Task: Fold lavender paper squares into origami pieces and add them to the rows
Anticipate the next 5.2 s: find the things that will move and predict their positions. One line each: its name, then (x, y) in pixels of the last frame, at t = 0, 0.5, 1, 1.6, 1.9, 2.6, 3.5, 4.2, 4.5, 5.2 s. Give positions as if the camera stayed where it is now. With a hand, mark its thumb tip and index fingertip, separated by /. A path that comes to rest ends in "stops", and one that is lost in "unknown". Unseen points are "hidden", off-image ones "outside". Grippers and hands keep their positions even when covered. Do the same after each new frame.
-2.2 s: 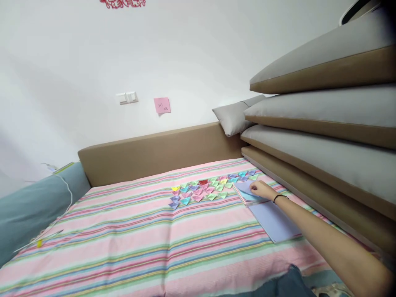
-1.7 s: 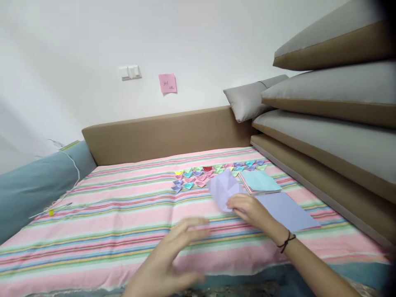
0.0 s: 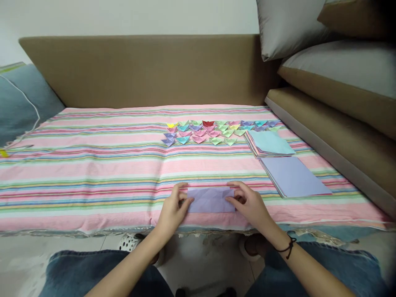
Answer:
lavender paper square: (210, 200) (212, 216) (210, 199) (209, 200) (210, 200) (202, 193) (202, 193) (204, 193) stops
left hand: (191, 197)/(190, 186) (189, 220)/(199, 202) (190, 201)/(190, 195) (198, 224)/(207, 212) (185, 223)/(192, 215) (207, 218)/(212, 210) (202, 204)/(199, 208) (201, 204)/(210, 191) stops
right hand: (228, 197)/(226, 186) (236, 213)/(219, 199) (229, 196)/(230, 185) (230, 215)/(221, 214) (240, 216)/(234, 215) (217, 214)/(211, 216) (220, 200)/(221, 203) (212, 200)/(220, 192) (212, 200)/(219, 190) (222, 200)/(213, 198)

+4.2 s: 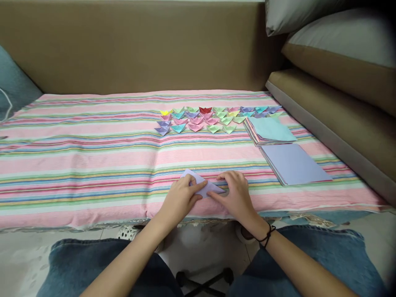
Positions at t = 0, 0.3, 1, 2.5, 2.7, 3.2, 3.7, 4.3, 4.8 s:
lavender paper square: (202, 184) (204, 185) (204, 186) (196, 173) (192, 176) (192, 176) (183, 169) (207, 196) (209, 199)
left hand: (199, 195)/(208, 182) (199, 196)/(209, 182) (198, 196)/(209, 181) (194, 192)/(180, 170) (197, 190)/(189, 179) (197, 189)/(187, 175) (184, 182)/(179, 181) (198, 203)/(202, 198) (201, 201)/(201, 199)
right hand: (210, 191)/(218, 182) (209, 191)/(217, 181) (220, 190)/(211, 189) (207, 186)/(206, 184) (208, 185)/(207, 186) (207, 192)/(209, 182) (212, 188)/(212, 162) (207, 186)/(203, 178) (220, 221)/(207, 202)

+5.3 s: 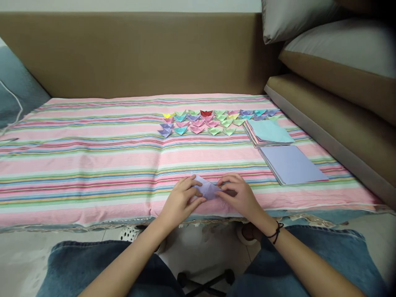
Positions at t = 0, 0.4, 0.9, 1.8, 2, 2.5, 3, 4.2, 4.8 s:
left hand: (203, 198)/(203, 199) (204, 199)/(213, 186) (208, 205)/(207, 193) (204, 202)/(204, 204) (205, 202)/(207, 193) (205, 206)/(212, 198) (208, 199)/(212, 196) (204, 200)/(215, 193) (202, 193)/(203, 177)

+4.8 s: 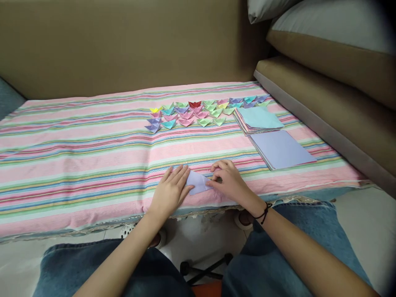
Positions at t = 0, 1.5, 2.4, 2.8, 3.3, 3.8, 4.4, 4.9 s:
left hand: (193, 187)/(193, 170) (198, 195)/(207, 188) (194, 215)/(199, 197) (196, 218)/(199, 195) (200, 215)/(202, 197) (201, 213)/(206, 193) (194, 207)/(194, 205) (196, 200)/(198, 188)
right hand: (206, 182)/(215, 187) (221, 181)/(220, 177) (211, 184)/(204, 183) (204, 187)/(205, 184) (211, 185)/(207, 182) (210, 187)/(208, 181) (221, 183)/(210, 180) (205, 187)/(204, 178)

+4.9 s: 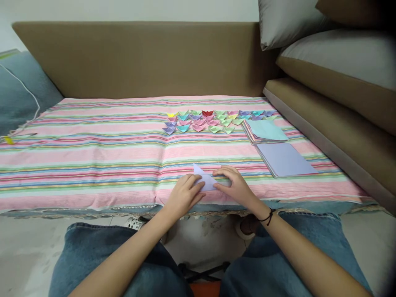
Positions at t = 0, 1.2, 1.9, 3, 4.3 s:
lavender paper square: (205, 179) (205, 174) (209, 177) (213, 168) (208, 175)
left hand: (205, 194)/(207, 184) (204, 173)/(200, 170) (206, 176)/(201, 171) (202, 173)/(200, 174) (205, 179)/(198, 166)
right hand: (214, 183)/(213, 176) (212, 170)/(206, 168) (211, 179)/(206, 170) (211, 173)/(210, 171) (210, 176)/(209, 172)

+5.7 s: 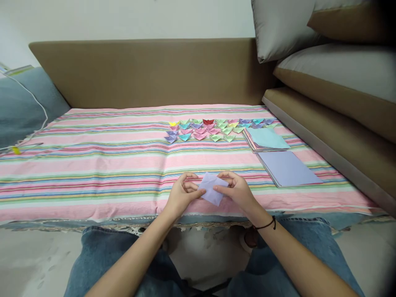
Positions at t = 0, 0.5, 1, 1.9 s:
left hand: (207, 191)/(197, 179) (206, 189)/(195, 179) (210, 197)/(207, 185) (209, 199)/(214, 182)
right hand: (214, 186)/(218, 178) (220, 179)/(223, 173) (215, 186)/(219, 173) (219, 181)/(221, 171)

